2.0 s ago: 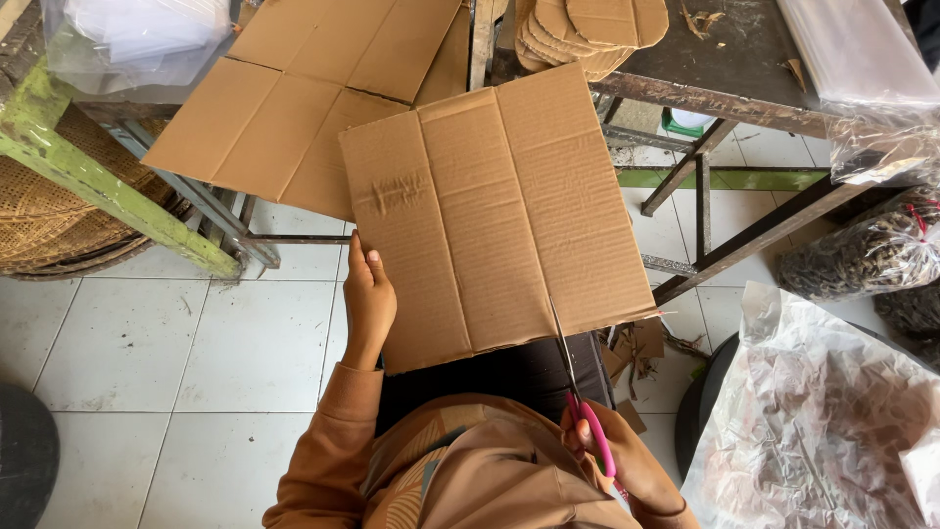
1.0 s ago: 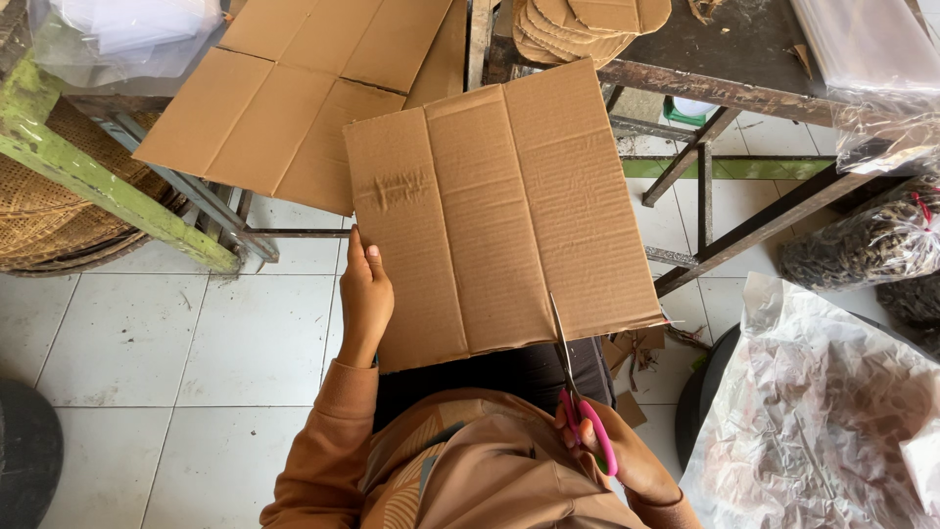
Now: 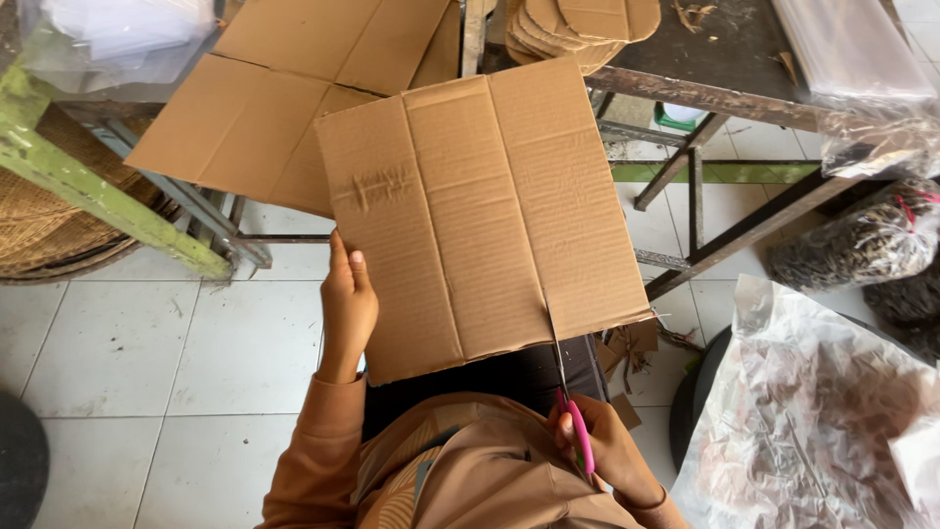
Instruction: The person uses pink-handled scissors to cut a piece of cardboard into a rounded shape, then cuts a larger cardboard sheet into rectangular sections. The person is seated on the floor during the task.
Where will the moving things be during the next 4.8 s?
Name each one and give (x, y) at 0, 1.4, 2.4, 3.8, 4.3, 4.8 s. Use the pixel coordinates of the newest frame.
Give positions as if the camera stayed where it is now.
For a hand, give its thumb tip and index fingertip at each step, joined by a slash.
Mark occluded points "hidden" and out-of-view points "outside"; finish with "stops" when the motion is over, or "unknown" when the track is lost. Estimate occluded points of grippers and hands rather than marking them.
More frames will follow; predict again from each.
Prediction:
pink-handled scissors: (566, 394) (568, 395) (560, 390) (546, 387) (589, 402) (536, 380)
creased brown cardboard sheet: (480, 222) (487, 209) (488, 230) (490, 235) (410, 174) (444, 217)
left hand: (358, 255)/(337, 229) (343, 259)/(315, 223) (331, 272)/(300, 233) (316, 275)/(289, 234) (265, 248)/(229, 207) (315, 228)/(297, 191)
right hand: (559, 415)/(553, 429) (565, 428)/(541, 413) (547, 416)/(536, 391) (553, 404)/(523, 424) (620, 428)/(560, 446) (568, 383)/(523, 430)

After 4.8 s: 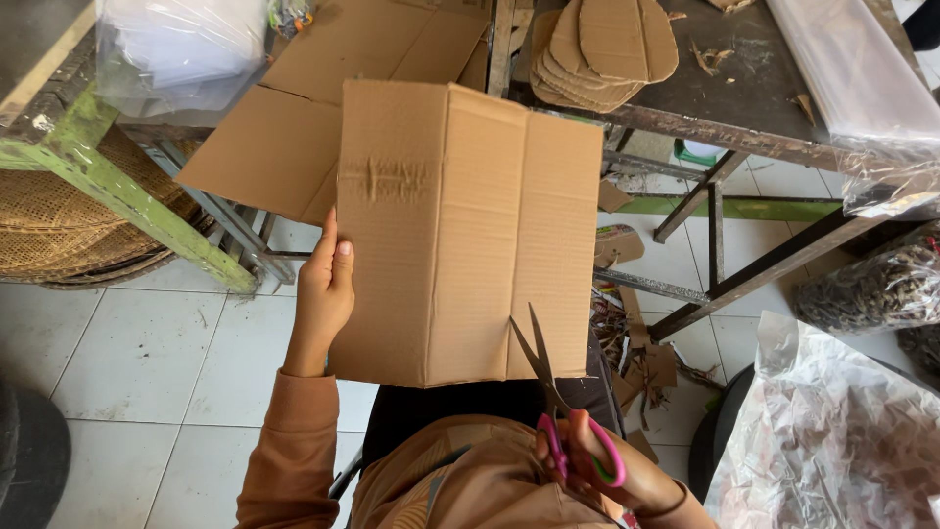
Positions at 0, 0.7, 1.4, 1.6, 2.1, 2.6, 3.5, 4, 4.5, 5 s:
pink-handled scissors: (555, 403) (541, 372) (554, 366) (553, 364) (558, 359) (549, 352) (551, 345) (550, 343) (548, 337) (560, 298)
creased brown cardboard sheet: (470, 238) (484, 279) (487, 278) (488, 276) (491, 284) (491, 280) (494, 274) (493, 286) (492, 285) (493, 274)
left hand: (348, 245)/(334, 209) (373, 276)/(381, 257) (362, 288)/(341, 253) (360, 292)/(338, 257) (370, 291)/(355, 260) (368, 295)/(348, 262) (355, 303)/(331, 263) (353, 312)/(328, 269) (353, 308)/(326, 267) (358, 286)/(331, 239)
right hand: (587, 408)/(540, 452) (558, 389)/(515, 386) (582, 361)/(521, 407) (576, 373)/(531, 396) (582, 364)/(537, 386) (552, 362)/(550, 395) (544, 366)/(549, 393) (551, 360)/(548, 395) (526, 356)/(537, 385) (571, 307)/(543, 339)

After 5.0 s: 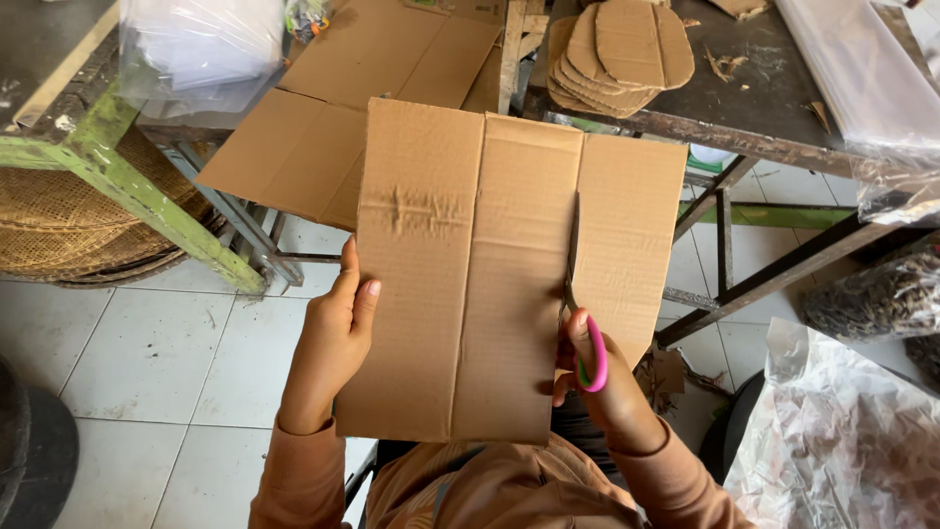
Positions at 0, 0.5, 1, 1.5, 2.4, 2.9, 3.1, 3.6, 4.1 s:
pink-handled scissors: (573, 301) (548, 308) hidden hidden hidden (580, 387) (567, 367) (546, 306) (529, 290)
creased brown cardboard sheet: (507, 276) (487, 292) (477, 319) (477, 311) (471, 322) (478, 323) (475, 320) (482, 316) (476, 305)
left hand: (375, 285)/(349, 238) (362, 299)/(341, 264) (363, 309)/(345, 273) (367, 307)/(351, 271) (360, 314)/(346, 279) (359, 313)/(351, 280) (358, 309)/(354, 278) (373, 310)/(366, 277) (358, 312)/(345, 278)
right hand: (584, 310)/(555, 342) (553, 333)/(539, 365) (674, 449)/(629, 452) (683, 465)/(642, 468) (673, 467)/(608, 490) (614, 397)/(568, 438) (601, 374)/(554, 414) (550, 309)/(536, 352) (521, 300)/(524, 339)

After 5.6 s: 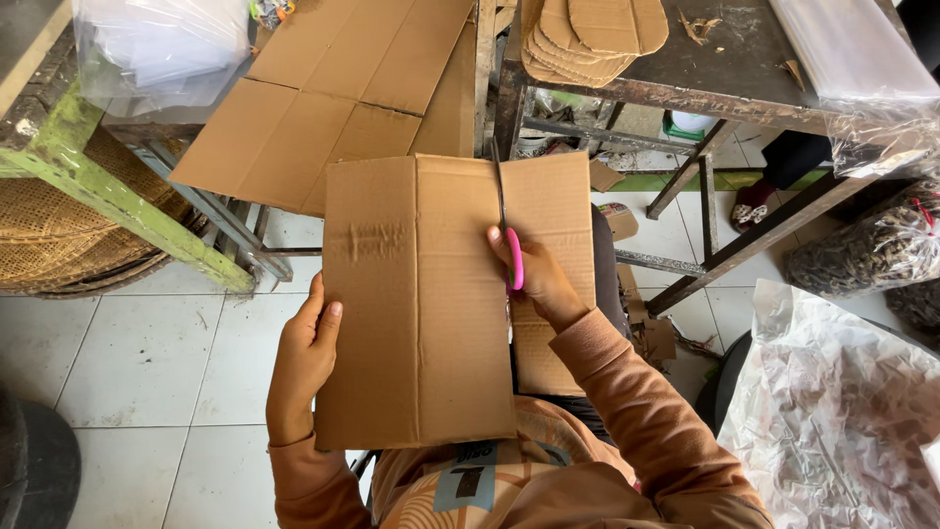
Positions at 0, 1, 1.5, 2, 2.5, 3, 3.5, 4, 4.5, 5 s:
pink-handled scissors: (507, 225) (876, 327) outside (684, 308) (639, 357) (582, 392) (566, 381) (565, 381) (561, 379) (555, 380)
creased brown cardboard sheet: (448, 294) (338, 225) (460, 241) (506, 260) (493, 260) (519, 216) (527, 233) (512, 234) stops
narrow rectangular cardboard strip: hidden (656, 247) (851, 3) (747, 47) stops
left hand: (338, 303)/(324, 270) (277, 286)/(248, 262) (389, 286)/(368, 254) (440, 264)/(428, 224) (412, 284)/(405, 260) (433, 151)/(441, 142) (453, 162)/(462, 154) (445, 156)/(455, 147) (446, 159)/(456, 151) (440, 155)/(450, 147)
right hand: (494, 229)/(505, 271) (792, 330)/(794, 337) outside/(906, 71) (674, 337)/(646, 324) (627, 386)/(616, 376) (598, 443)/(575, 425) (581, 422)/(555, 416) (578, 426)/(555, 415) (571, 421)/(550, 413) (566, 425)/(549, 415)

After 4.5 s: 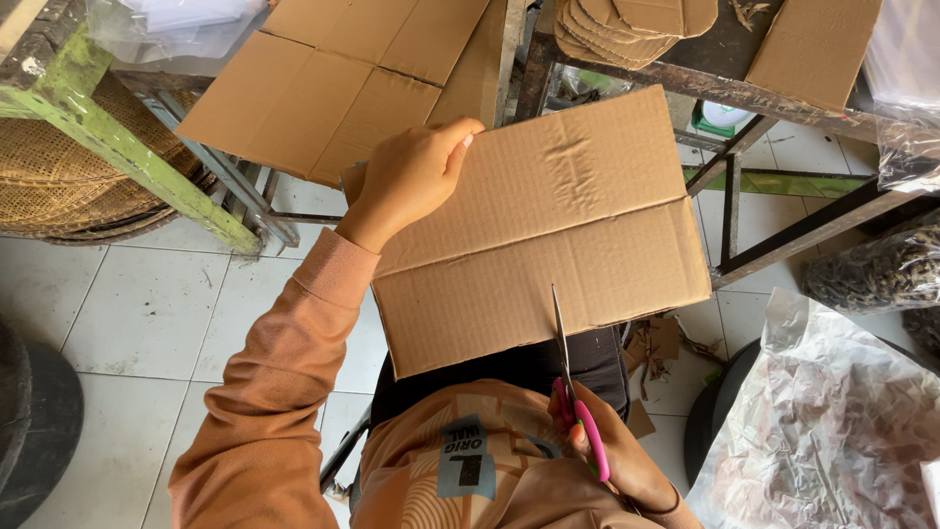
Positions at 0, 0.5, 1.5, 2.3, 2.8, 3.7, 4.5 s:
pink-handled scissors: (568, 385) (562, 386) (560, 382) (556, 397) (565, 381) (552, 380) (552, 373)
creased brown cardboard sheet: (529, 232) (529, 227) (517, 234) (531, 264) (532, 261) (532, 294) (539, 301)
left hand: (466, 140)/(477, 132) (460, 134)/(471, 126) (453, 147)/(464, 137) (465, 183)/(479, 167) (473, 177)/(487, 161) (483, 205)/(494, 191) (487, 213)/(500, 199)
right hand: (577, 434)/(553, 418) (571, 438)/(552, 419) (561, 418)/(554, 428) (548, 427)/(538, 408) (549, 409)/(560, 428) (540, 410)/(539, 417) (548, 408)/(534, 410)

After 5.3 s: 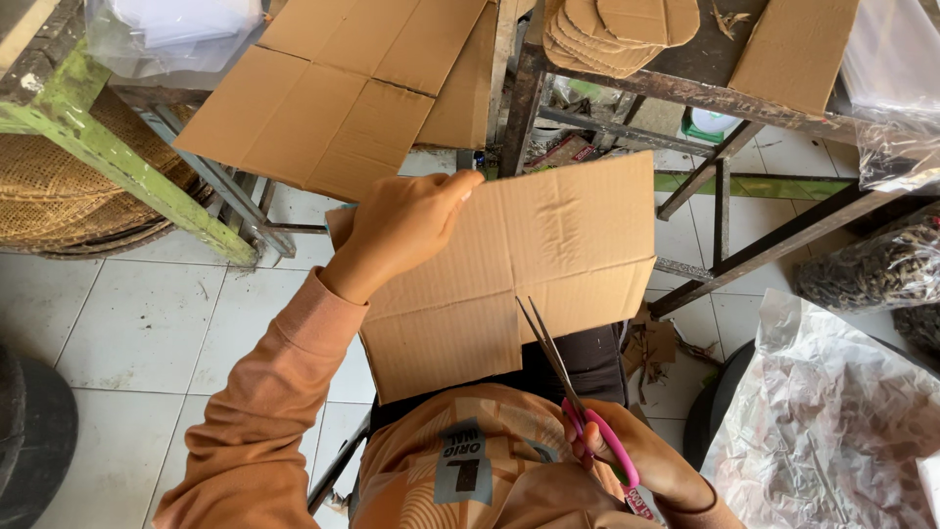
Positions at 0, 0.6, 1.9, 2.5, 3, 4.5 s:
pink-handled scissors: (574, 400) (566, 368) (524, 340) (527, 317) (527, 299) (594, 320)
creased brown cardboard sheet: (499, 276) (537, 316) (508, 340) (507, 317) (456, 308) (496, 297)
left hand: (462, 196)/(473, 184) (501, 236)/(487, 237) (483, 259)/(474, 266) (434, 233)/(401, 200) (423, 272)/(407, 263) (430, 277)/(399, 227)
right hand: (592, 426)/(575, 444) (565, 393)/(555, 394) (520, 351)/(517, 385) (515, 327)/(521, 359) (523, 302)/(520, 339) (567, 365)/(555, 349)

